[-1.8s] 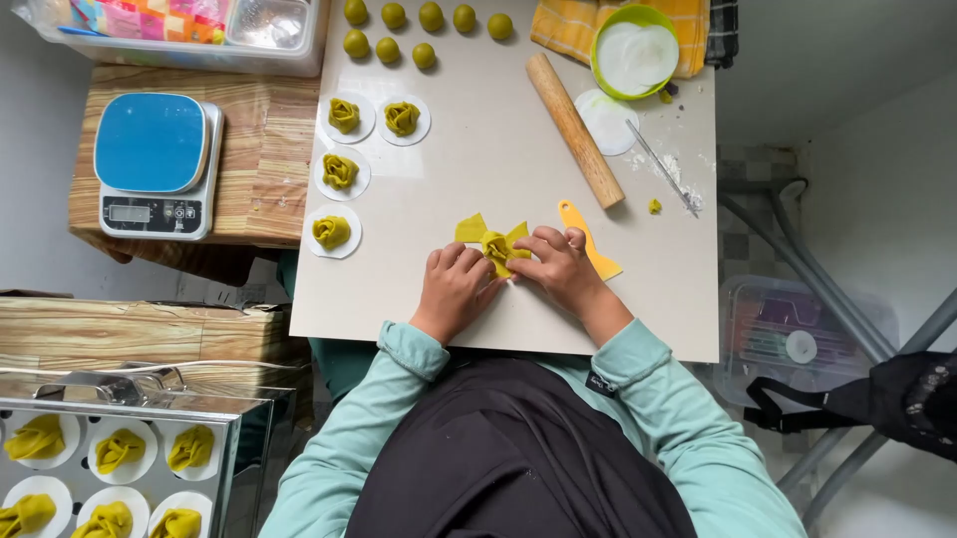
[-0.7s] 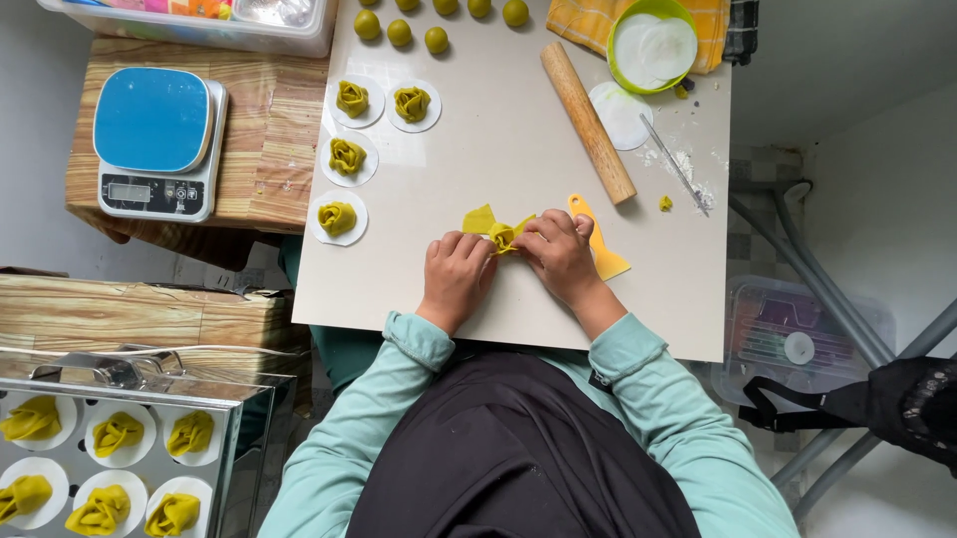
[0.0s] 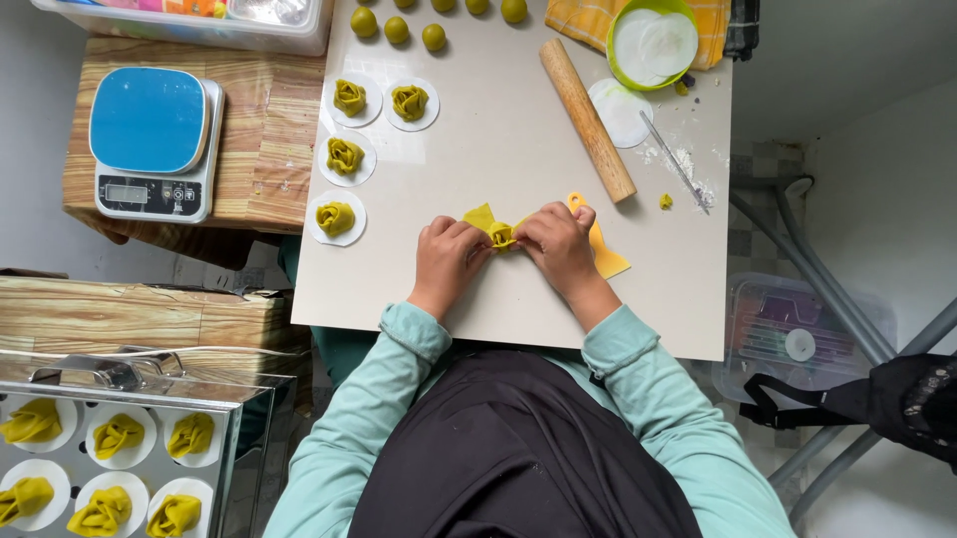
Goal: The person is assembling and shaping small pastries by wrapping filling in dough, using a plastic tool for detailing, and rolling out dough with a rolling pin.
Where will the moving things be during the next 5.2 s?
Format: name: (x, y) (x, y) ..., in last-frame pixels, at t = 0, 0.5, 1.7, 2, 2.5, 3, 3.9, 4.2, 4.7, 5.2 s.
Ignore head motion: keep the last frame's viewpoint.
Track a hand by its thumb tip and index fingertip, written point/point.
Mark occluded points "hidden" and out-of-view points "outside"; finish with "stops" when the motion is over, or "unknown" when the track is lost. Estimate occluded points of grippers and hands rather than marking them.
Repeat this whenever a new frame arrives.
left hand: (487, 247)/(484, 246) (485, 248)/(485, 246) (493, 247)/(483, 251) (493, 245)/(485, 251) (479, 244)/(475, 244) (475, 235)/(467, 213) (474, 213)/(475, 204) (472, 216)/(471, 201) (482, 248)/(478, 223) (493, 252)/(482, 223)
right hand: (511, 238)/(519, 241) (515, 237)/(519, 235) (527, 229)/(525, 230) (527, 229)/(527, 230) (530, 228)/(528, 228) (532, 226)/(529, 227) (486, 207)/(484, 211) (484, 215)/(483, 212) (484, 220)/(488, 223) (492, 214)/(490, 223)

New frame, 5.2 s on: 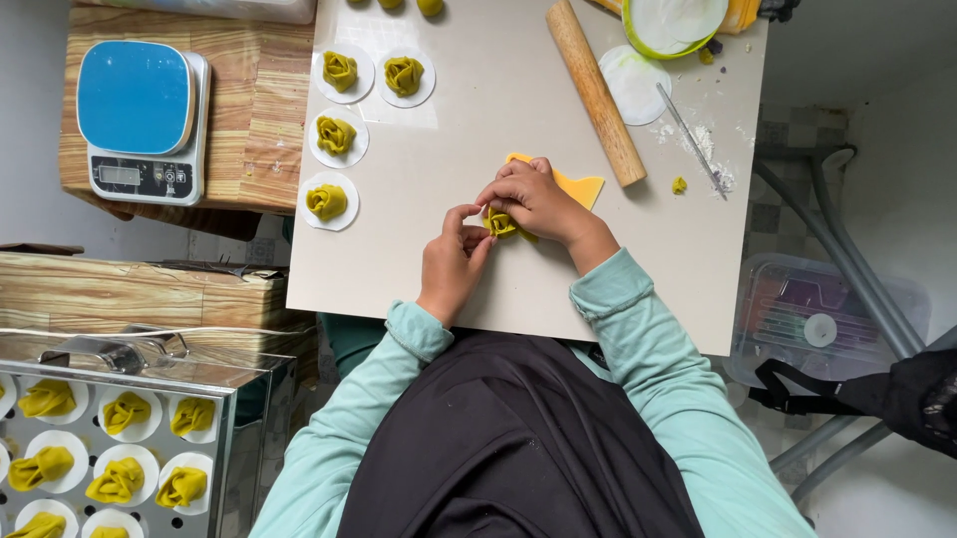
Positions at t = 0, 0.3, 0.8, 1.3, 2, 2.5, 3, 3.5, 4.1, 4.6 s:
right hand: (487, 201)/(485, 209) (491, 200)/(482, 201) (488, 211)/(479, 192) (492, 207)/(482, 187) (496, 199)/(479, 186) (523, 211)/(520, 201) (530, 206)/(534, 204) (525, 207)/(533, 210) (522, 217)/(526, 214) (516, 212)/(517, 211)

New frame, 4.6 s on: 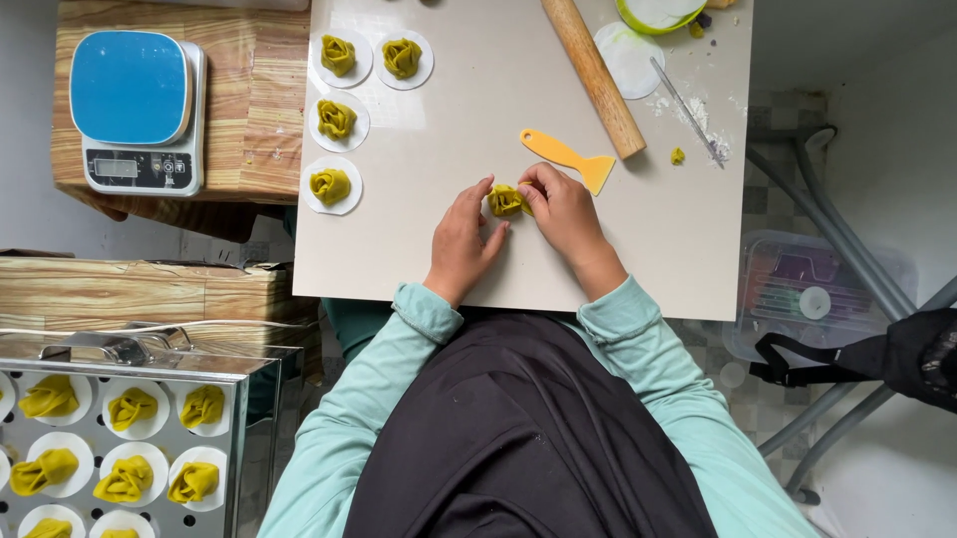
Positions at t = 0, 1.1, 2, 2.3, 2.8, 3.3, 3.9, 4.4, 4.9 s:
orange plastic scraper: (568, 157) (568, 157) (568, 157) (568, 157) (568, 157) (568, 157) (568, 157) (568, 157) (541, 162)
left hand: (503, 224)/(488, 178) (519, 219)/(494, 166) (512, 214)/(492, 163) (511, 215)/(489, 164) (516, 215)/(493, 160) (516, 213)/(493, 157) (516, 212)/(492, 139) (517, 211)/(500, 150) (514, 211)/(497, 152)
right hand: (522, 184)/(522, 183) (530, 198)/(518, 168) (515, 185)/(511, 183) (525, 186)/(516, 186) (532, 180)/(510, 178) (529, 180)/(509, 180) (531, 174)/(513, 173) (532, 175)/(517, 175) (542, 174)/(539, 146)

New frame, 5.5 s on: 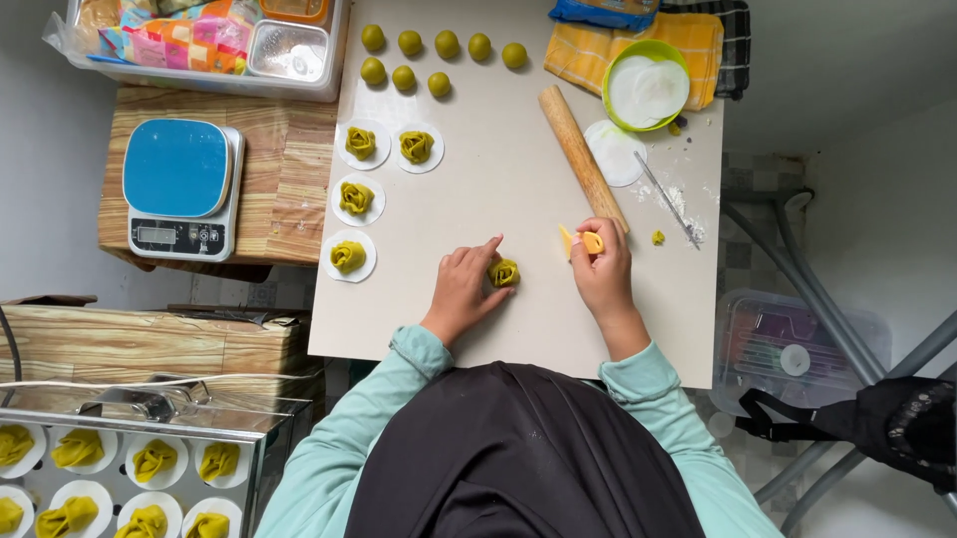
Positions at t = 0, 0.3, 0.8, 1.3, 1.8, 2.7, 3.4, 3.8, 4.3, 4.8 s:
green dough rose pastry: (504, 272) (505, 272) (501, 272) (500, 273) (490, 270) (492, 268) (471, 259) (464, 253) (461, 248) (472, 247)
orange plastic scraper: (583, 242) (568, 252) (547, 267) (541, 269) (533, 263) (538, 275) (544, 261) stops
left hand: (509, 291)/(499, 236) (506, 288)/(498, 235) (508, 286)/(497, 234) (508, 287)/(494, 236) (501, 282)/(481, 235) (494, 281)/(484, 254) (482, 274)/(461, 241) (476, 269)/(459, 237) (470, 265)/(457, 227) (473, 266)/(464, 222)
right hand: (580, 238)/(582, 231) (569, 245)/(574, 241) (549, 259)/(551, 257) (539, 263)/(543, 259) (528, 262)/(528, 252) (533, 273)/(531, 262) (539, 274)/(548, 253) (524, 282)/(543, 247) (562, 257)/(566, 230) (674, 113)/(699, 105)

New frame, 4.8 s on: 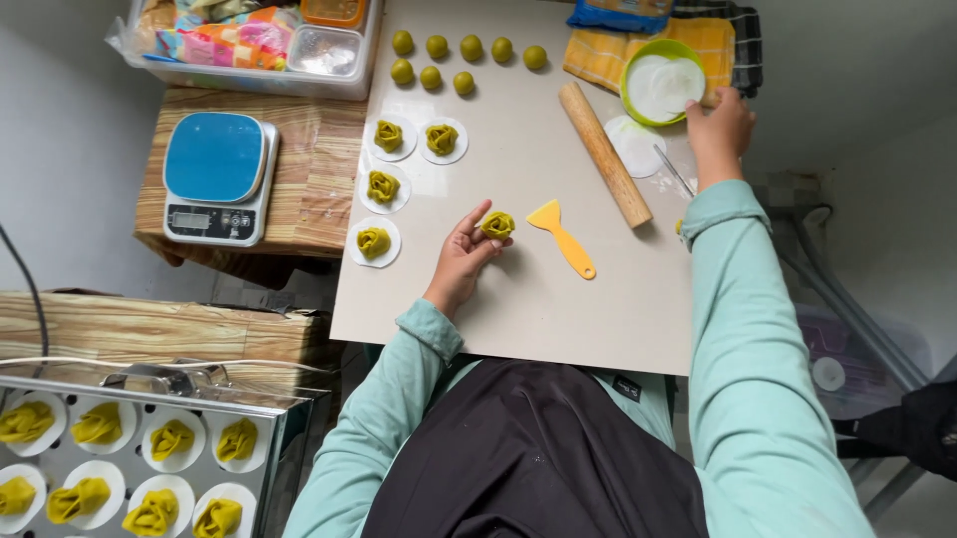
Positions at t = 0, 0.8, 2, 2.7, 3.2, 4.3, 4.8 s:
green dough rose pastry: (496, 226) (484, 220) (476, 229) (501, 247) (507, 252) (510, 250) (501, 244)
round white paper liner: (679, 85) (675, 89) (508, 258) (527, 257) stops
left hand: (498, 243)/(488, 202) (493, 239)/(490, 201) (493, 236)/(487, 205) (516, 254)/(499, 235) (518, 259)/(507, 238) (521, 258)/(510, 238) (513, 250)/(498, 226)
right hand: (693, 99)/(716, 92) (675, 94)/(696, 72) (512, 276)/(504, 255) (562, 253)/(569, 236) (565, 250)/(573, 238) (567, 249)/(565, 245) (572, 246)/(570, 244)

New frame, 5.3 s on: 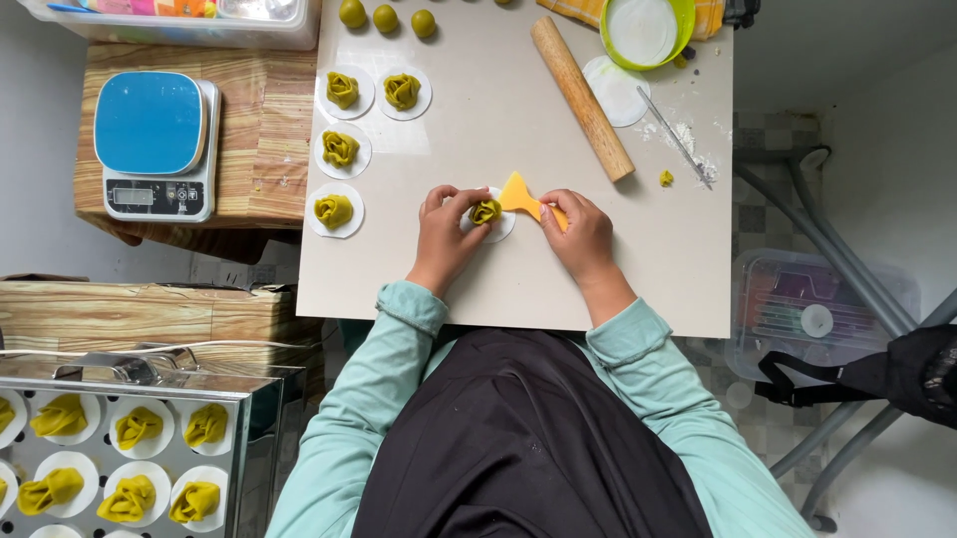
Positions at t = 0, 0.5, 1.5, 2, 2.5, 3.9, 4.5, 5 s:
green dough rose pastry: (484, 211) (488, 210) (488, 209) (441, 173) (402, 143) stops
orange plastic scraper: (532, 203) (539, 199) (543, 188) (543, 189) (543, 188) (548, 154) (543, 145) (544, 143)
round white paper liner: (490, 217) (491, 215) (487, 213) (441, 176) (402, 146) stops
left hand: (491, 224)/(486, 198) (493, 226)/(474, 203) (492, 252)/(474, 231) (485, 241)/(439, 196) (463, 204)/(405, 169) (456, 201)/(414, 164) stops
right hand: (545, 205)/(544, 201) (553, 201)/(551, 197) (558, 193)/(556, 191) (559, 193)/(555, 191) (559, 191)/(556, 189) (559, 193)/(546, 188) (556, 189)/(542, 179) (551, 187)/(542, 172)

